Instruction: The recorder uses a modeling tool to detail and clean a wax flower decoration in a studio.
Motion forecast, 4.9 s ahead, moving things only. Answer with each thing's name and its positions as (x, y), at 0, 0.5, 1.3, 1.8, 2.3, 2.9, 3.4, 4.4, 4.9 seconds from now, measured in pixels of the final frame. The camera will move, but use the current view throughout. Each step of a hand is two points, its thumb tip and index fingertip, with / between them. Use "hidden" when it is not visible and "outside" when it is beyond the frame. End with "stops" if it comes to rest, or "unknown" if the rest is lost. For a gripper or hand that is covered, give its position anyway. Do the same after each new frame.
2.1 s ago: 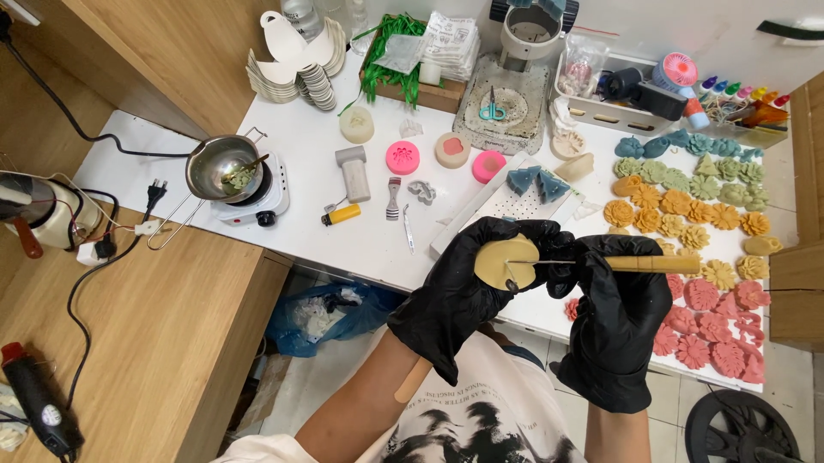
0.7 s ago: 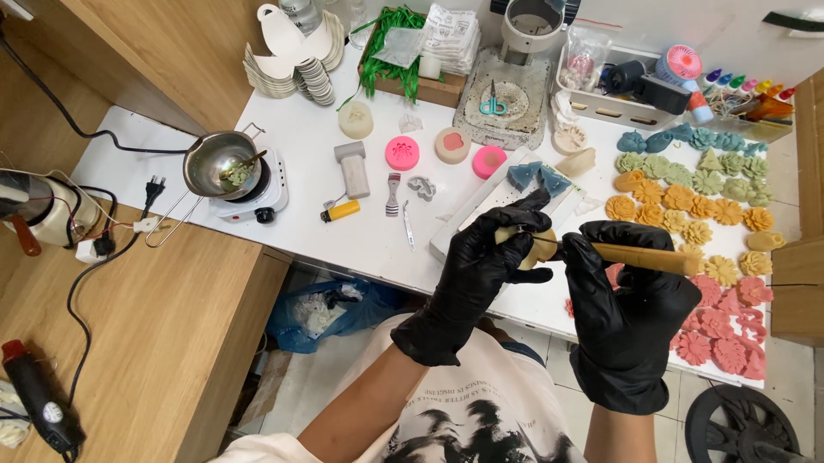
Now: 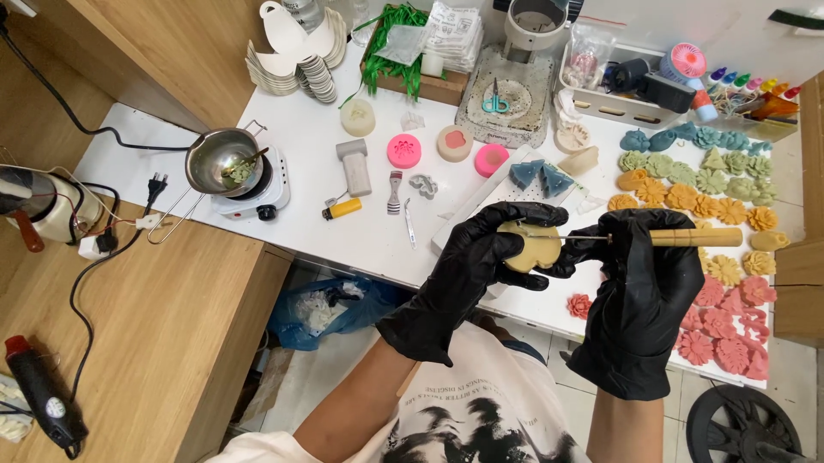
wooden-handled needle tool: (644, 238) (656, 240) (648, 250) (642, 250) (659, 249) (649, 262) (661, 266) (655, 264) (655, 266)
left hand: (516, 240)/(545, 216) (523, 239)/(549, 219) (519, 238)/(547, 213) (522, 236)/(545, 211) (532, 248)/(553, 214) (532, 252)/(556, 217) (530, 264)/(556, 215) (530, 270)/(561, 226) (528, 274)/(559, 226)
right hand: (638, 226)/(625, 224) (642, 227)/(632, 231) (628, 236)/(630, 243) (624, 234)/(628, 234) (652, 238)/(645, 239) (625, 245)/(631, 247) (634, 251)/(644, 248) (630, 256)/(637, 250) (624, 252)/(628, 252)

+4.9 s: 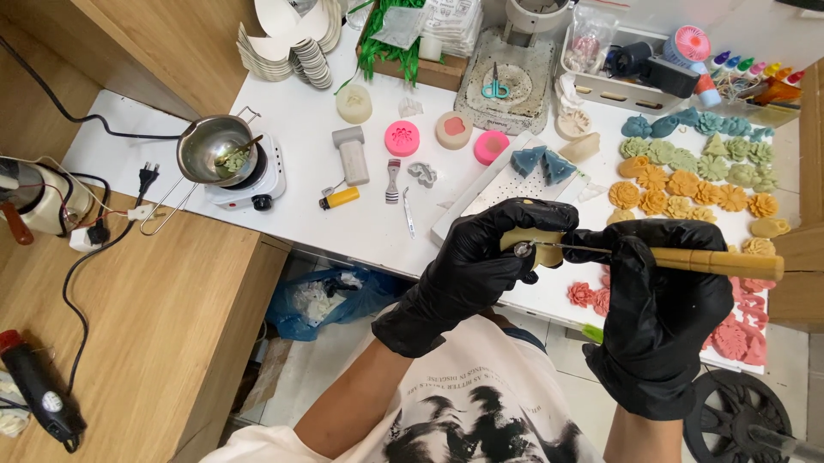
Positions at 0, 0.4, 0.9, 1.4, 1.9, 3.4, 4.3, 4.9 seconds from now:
yellow wax flower: (533, 244) (534, 240) (532, 241) (530, 244) (526, 243) (504, 219) (530, 243) (534, 247)
wooden-handled needle tool: (659, 257) (661, 259) (652, 255) (661, 259) (650, 250) (738, 261) (650, 247) (654, 251)
left hand: (528, 266)/(561, 216) (532, 262)/(563, 213) (517, 248)/(559, 213) (528, 246)/(553, 222) (523, 248)/(552, 223) (512, 220)/(518, 184) (520, 263)/(555, 203) (519, 268)/(560, 211)
right hand: (628, 243)/(632, 243) (630, 242)/(641, 244) (627, 244)/(644, 239) (641, 245)/(652, 234) (618, 242)/(624, 238) (725, 266)/(719, 259) (639, 245)/(625, 241) (639, 245)/(630, 244)

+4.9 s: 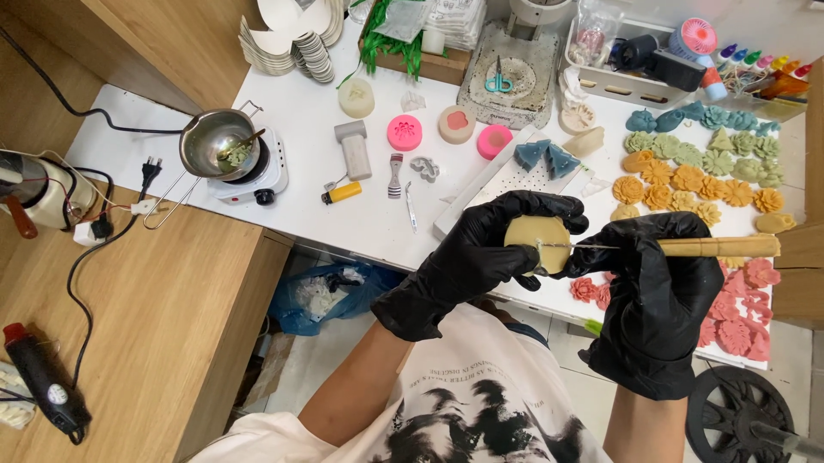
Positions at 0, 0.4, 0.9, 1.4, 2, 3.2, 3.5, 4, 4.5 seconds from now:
yellow wax flower: (538, 243) (537, 243) (539, 242) (540, 242) (540, 239) (529, 221) (532, 221) (532, 228) (536, 232)
wooden-handled needle tool: (661, 247) (657, 247) (666, 246) (665, 248) (667, 256) (601, 283) (646, 273) (697, 260) (648, 257)
left hand: (523, 264)/(565, 207) (526, 260)/(565, 208) (538, 257)/(566, 210) (542, 257)/(570, 209) (540, 256)/(564, 210) (534, 234)/(557, 193) (531, 236)/(555, 190) (526, 222)/(551, 191) (536, 247)/(558, 193)
right hand: (645, 241)/(635, 240) (636, 243)/(626, 241) (655, 242)/(647, 235) (643, 239)/(635, 240) (650, 246)/(640, 247) (572, 251)/(592, 249) (604, 252)/(612, 254) (695, 242)/(673, 240) (633, 248)/(631, 247)

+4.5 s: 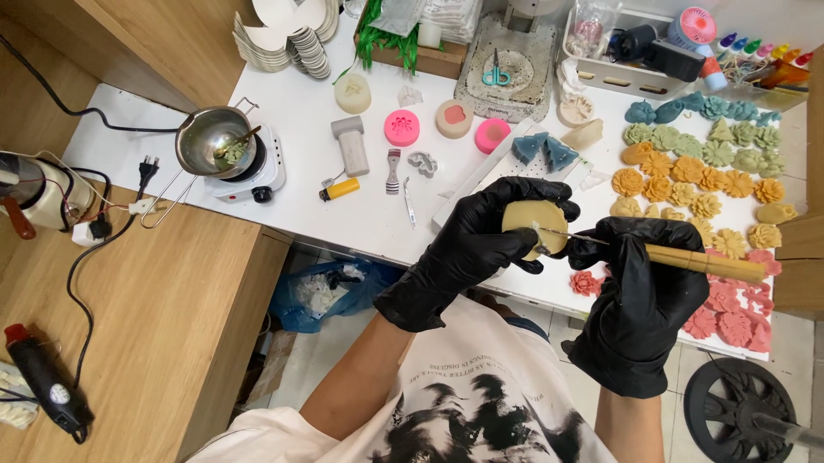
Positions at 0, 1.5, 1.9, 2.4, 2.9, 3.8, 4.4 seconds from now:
yellow wax flower: (536, 228) (549, 211) (546, 210) (544, 210) (547, 214) (546, 216) (537, 209)
wooden-handled needle tool: (649, 252) (599, 251) (586, 244) (686, 239) (659, 232) (662, 224) (591, 253)
left hand: (535, 243)/(557, 188) (539, 234)/(541, 160) (529, 225)/(549, 171) (535, 227)/(533, 178) (544, 235)/(545, 180) (543, 226)/(545, 182) (536, 225)/(540, 180)
right hand: (634, 243)/(632, 242) (573, 232)/(583, 225) (561, 234)/(573, 224) (656, 239)/(635, 211) (629, 224)/(606, 224) (632, 219)/(606, 218) (560, 236)/(554, 221)

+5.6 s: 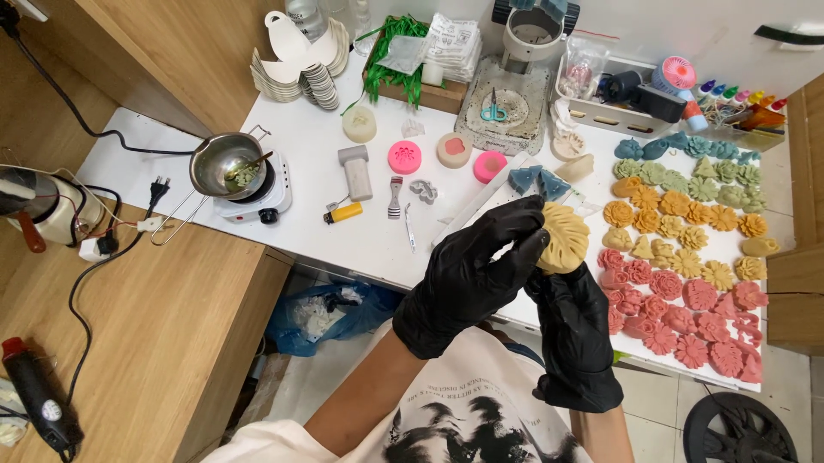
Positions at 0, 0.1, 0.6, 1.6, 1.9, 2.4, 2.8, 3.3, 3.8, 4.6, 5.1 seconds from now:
yellow wax flower: (561, 238) (564, 239) (515, 207) (512, 212) (510, 211) (514, 213) (513, 212) (515, 214) (515, 221) (538, 241) (541, 256)
wooden-handled needle tool: hidden hidden (551, 268) (557, 272) (560, 274) (568, 273) (569, 272) (571, 273) (566, 274) (654, 246) (640, 243)
left hand: (531, 244)/(547, 229) (536, 244)/(550, 230) (519, 230)/(501, 206) (510, 227)/(503, 192) (509, 224)/(500, 190) (518, 230)/(511, 193) (517, 231)/(510, 194) (519, 233)/(513, 194) (519, 238)/(514, 195) (531, 251)/(536, 212) (536, 261)/(548, 226)
right hand: (555, 281)/(551, 242) (558, 279)/(555, 240) (553, 286)/(560, 272) (561, 289)/(566, 267) (562, 292)/(563, 270) (575, 285)/(574, 266) (576, 284)/(573, 268) (576, 284)/(575, 265) (570, 284)/(572, 267) (637, 238)/(626, 237) (623, 241)/(618, 232)

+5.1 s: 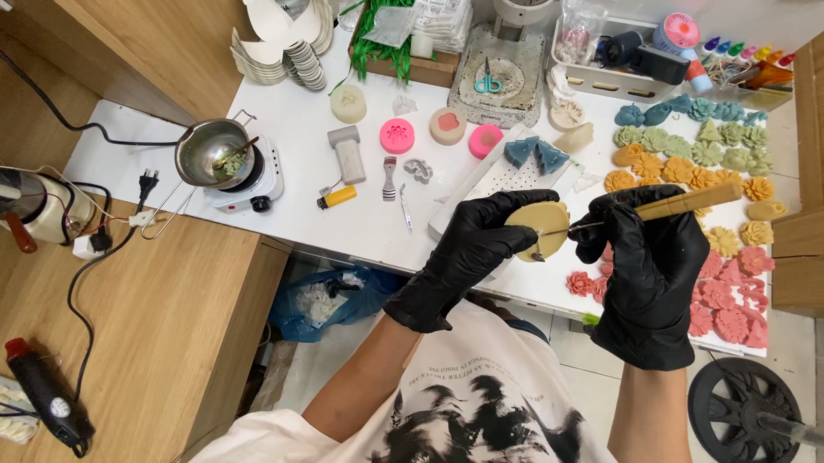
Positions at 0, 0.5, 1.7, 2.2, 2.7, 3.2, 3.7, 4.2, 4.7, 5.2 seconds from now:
yellow wax flower: (537, 230) (535, 241) (532, 227) (536, 221) (537, 222) (530, 213) (533, 212) (544, 222) (543, 221) (537, 222)
wooden-handled needle tool: (640, 212) (625, 206) (627, 214) (649, 230) (643, 224) (613, 236) (609, 257) (661, 254) (658, 255) (651, 248)
left hand: (531, 236)/(544, 199) (527, 245)/(550, 213) (522, 229)/(533, 198) (529, 234)/(536, 193) (533, 237)/(541, 196) (524, 236)/(531, 187) (538, 241)/(541, 183) (547, 248)/(556, 188) (544, 247)/(553, 192) (541, 245)/(545, 191)
right hand: (622, 211)/(617, 203) (609, 206)/(604, 202) (613, 206)/(601, 212) (617, 224)/(612, 221) (629, 216)/(620, 217) (588, 226)/(595, 214) (576, 238)/(584, 228) (639, 236)/(633, 234) (630, 240)/(629, 232) (625, 234)/(621, 230)

